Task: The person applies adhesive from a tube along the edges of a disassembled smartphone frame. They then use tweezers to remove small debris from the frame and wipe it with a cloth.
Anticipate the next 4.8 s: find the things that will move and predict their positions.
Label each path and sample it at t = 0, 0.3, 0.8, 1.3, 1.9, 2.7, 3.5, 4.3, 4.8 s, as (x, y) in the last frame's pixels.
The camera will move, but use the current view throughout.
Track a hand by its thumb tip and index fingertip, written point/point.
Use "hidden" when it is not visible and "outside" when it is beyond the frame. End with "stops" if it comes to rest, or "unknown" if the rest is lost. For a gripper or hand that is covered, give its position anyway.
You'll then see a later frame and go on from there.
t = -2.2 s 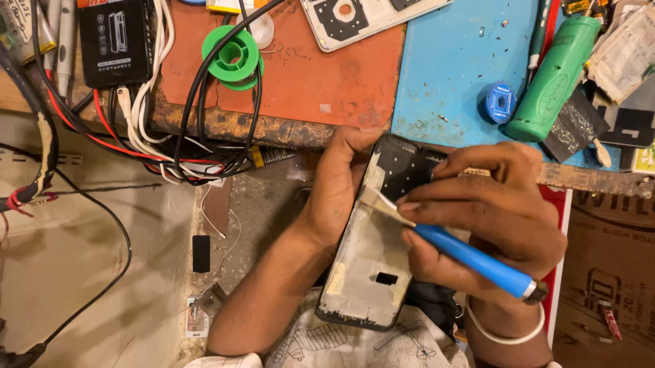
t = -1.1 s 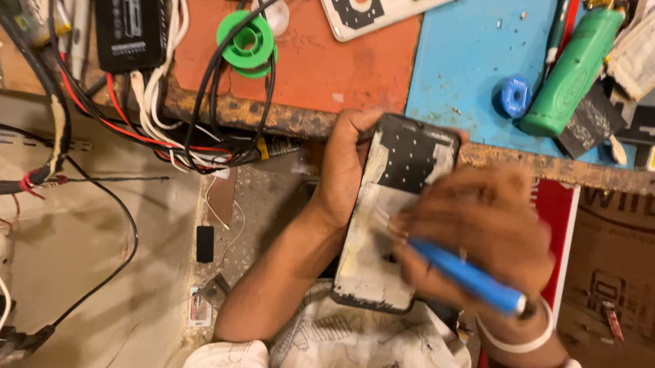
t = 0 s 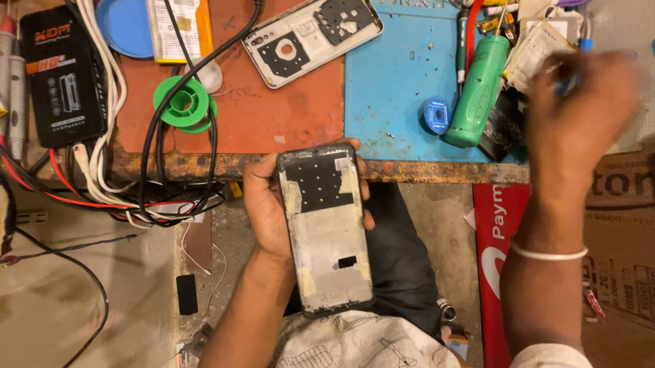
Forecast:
smartphone frame with black rim: (325, 229) (335, 245) (343, 252) (341, 236) (331, 236) (340, 234) (342, 229) (304, 196) (305, 198)
metal tweezers: hidden hidden (525, 55) (565, 90) (538, 77) (514, 84) stops
left hand: (266, 150)/(353, 140) (263, 162)/(364, 155) (265, 168)/(369, 154) (268, 158)/(358, 139) (265, 166)/(352, 144) (277, 168)/(342, 150) (275, 163)/(367, 166) (230, 139)/(315, 131) (239, 142)/(317, 130)
right hand: (540, 81)/(556, 73) (505, 70)/(522, 77) (537, 78)/(540, 79) (598, 133)/(587, 127) (539, 106)/(547, 99) (530, 136)/(549, 123) (528, 135)/(552, 122) outside (649, 80)/(644, 50)

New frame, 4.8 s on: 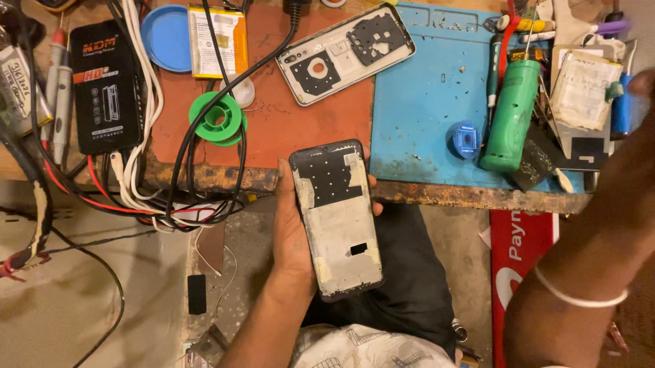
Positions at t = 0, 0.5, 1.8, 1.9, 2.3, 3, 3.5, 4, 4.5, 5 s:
smartphone frame with black rim: (336, 220) (342, 247) (360, 270) (355, 263) (335, 211) (337, 203) stops
black and yellow adhesive tube: hidden (488, 172) (484, 181) (482, 178) (471, 179) (408, 187) (403, 192) stops
left hand: (276, 163)/(351, 154) (280, 189)/(371, 182) (298, 230)/(345, 206) (293, 223)/(340, 198) (274, 165)/(344, 151) (277, 162)/(332, 150) (278, 167)/(323, 151) stops
right hand: outside (481, 183)/(512, 144) (401, 196)/(478, 166) (412, 200)/(476, 179) (501, 200)/(466, 153) (402, 203)/(416, 169) (401, 206)/(410, 172) (397, 201)/(410, 172) stops

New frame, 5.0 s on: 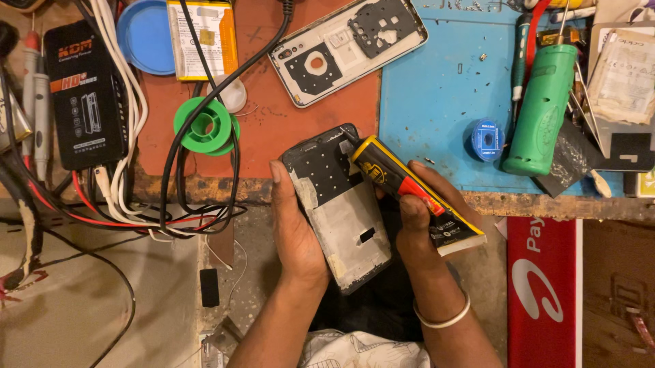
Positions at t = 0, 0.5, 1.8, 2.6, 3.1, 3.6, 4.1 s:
smartphone frame with black rim: (337, 209) (335, 208) (336, 211) (337, 210) (336, 211) (334, 237) (331, 220)
black and yellow adhesive tube: (412, 189) (413, 188) (442, 193) (412, 199) (427, 196) (397, 155) (421, 197)
left hand: (269, 169)/(319, 148) (269, 169)/(322, 151) (269, 173)/(320, 152) (270, 174)/(323, 149) (270, 172)/(322, 151) (270, 159)/(341, 164) (265, 166)/(324, 159)
right hand: (409, 201)/(421, 168) (410, 197)/(423, 166) (449, 211)/(456, 174) (392, 202)/(422, 179) (420, 202)/(455, 172) (388, 188)/(425, 132) (406, 200)/(428, 180)

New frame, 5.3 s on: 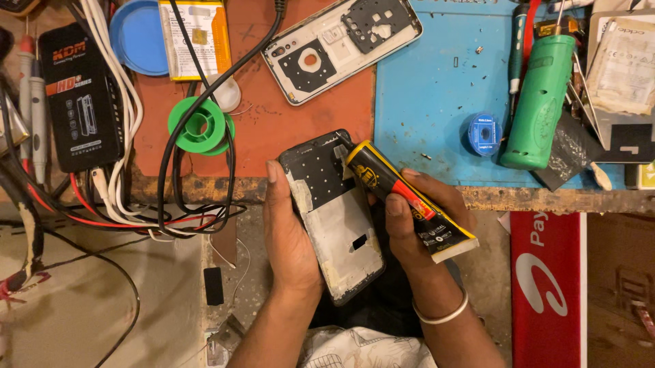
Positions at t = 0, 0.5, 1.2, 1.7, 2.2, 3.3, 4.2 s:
smartphone frame with black rim: (332, 217) (333, 215) (310, 205) stops
black and yellow adhesive tube: (407, 198) (410, 197) (460, 178) (455, 177) (448, 177) (448, 181) (450, 189)
left hand: (265, 169)/(317, 155) (267, 175)/(310, 156) (280, 126)/(327, 144) (283, 125)/(335, 143) stops
right hand: (395, 199)/(416, 179) (397, 194)/(418, 176) (443, 172)/(456, 154) (437, 164)/(447, 155) (429, 167)/(441, 155) (430, 167)/(441, 159) (428, 174)/(440, 166)

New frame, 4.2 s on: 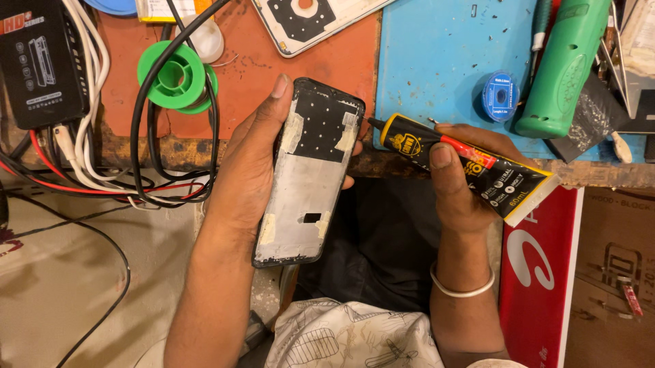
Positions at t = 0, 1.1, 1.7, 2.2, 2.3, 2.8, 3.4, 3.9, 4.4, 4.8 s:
smartphone frame with black rim: (309, 174) (309, 174) (308, 173) (309, 174) (309, 175) (308, 174) (309, 175) (309, 175) (308, 175) (303, 116)
black and yellow adhesive tube: (463, 163) (462, 172) (460, 179) (458, 186) (457, 187) (454, 193) (452, 200) (451, 201) (449, 202) (481, 166)
left hand: (275, 80)/(337, 104) (272, 82)/(335, 104) (271, 83)/(331, 102) (271, 83)/(331, 104) (272, 84)/(332, 105) (272, 84)/(334, 107) (273, 86)/(335, 108) (272, 85)/(335, 108) (272, 81)/(335, 105) (214, 49)/(286, 47)
right hand: (440, 146)/(453, 137) (435, 154)/(450, 145) (434, 163)/(443, 150) (429, 171)/(439, 153) (429, 174)/(439, 156) (426, 181)/(436, 162) (423, 190)/(431, 169) (421, 191)/(431, 171) (423, 194)/(431, 175) (455, 176)/(488, 142)

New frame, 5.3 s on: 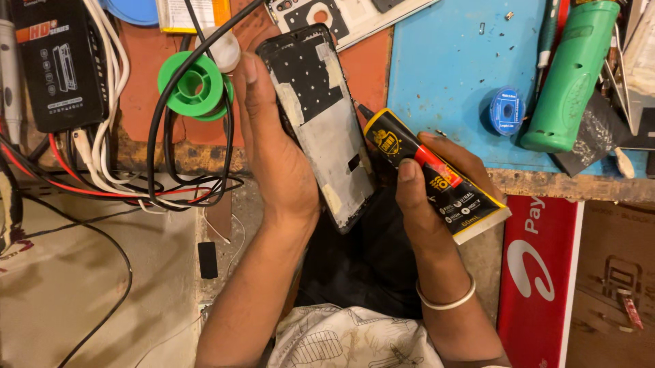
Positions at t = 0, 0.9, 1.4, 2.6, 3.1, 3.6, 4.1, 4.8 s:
black and yellow adhesive tube: (432, 172) (490, 176) (458, 164) (451, 174) (453, 180) (452, 183) (454, 187) (479, 200)
left hand: (242, 75)/(278, 47) (272, 45)/(307, 32) (280, 34)/(320, 33) (277, 37)/(316, 34) (278, 41)/(314, 26) (276, 39)/(314, 30) (276, 39)/(312, 21) (272, 43)/(306, 25)
right hand: (408, 163)/(427, 145) (466, 164)/(483, 147) (432, 153)/(451, 140) (423, 164)/(440, 151) (423, 171)/(441, 156) (420, 172)/(439, 155) (418, 177)/(439, 158) (468, 186)/(469, 163)

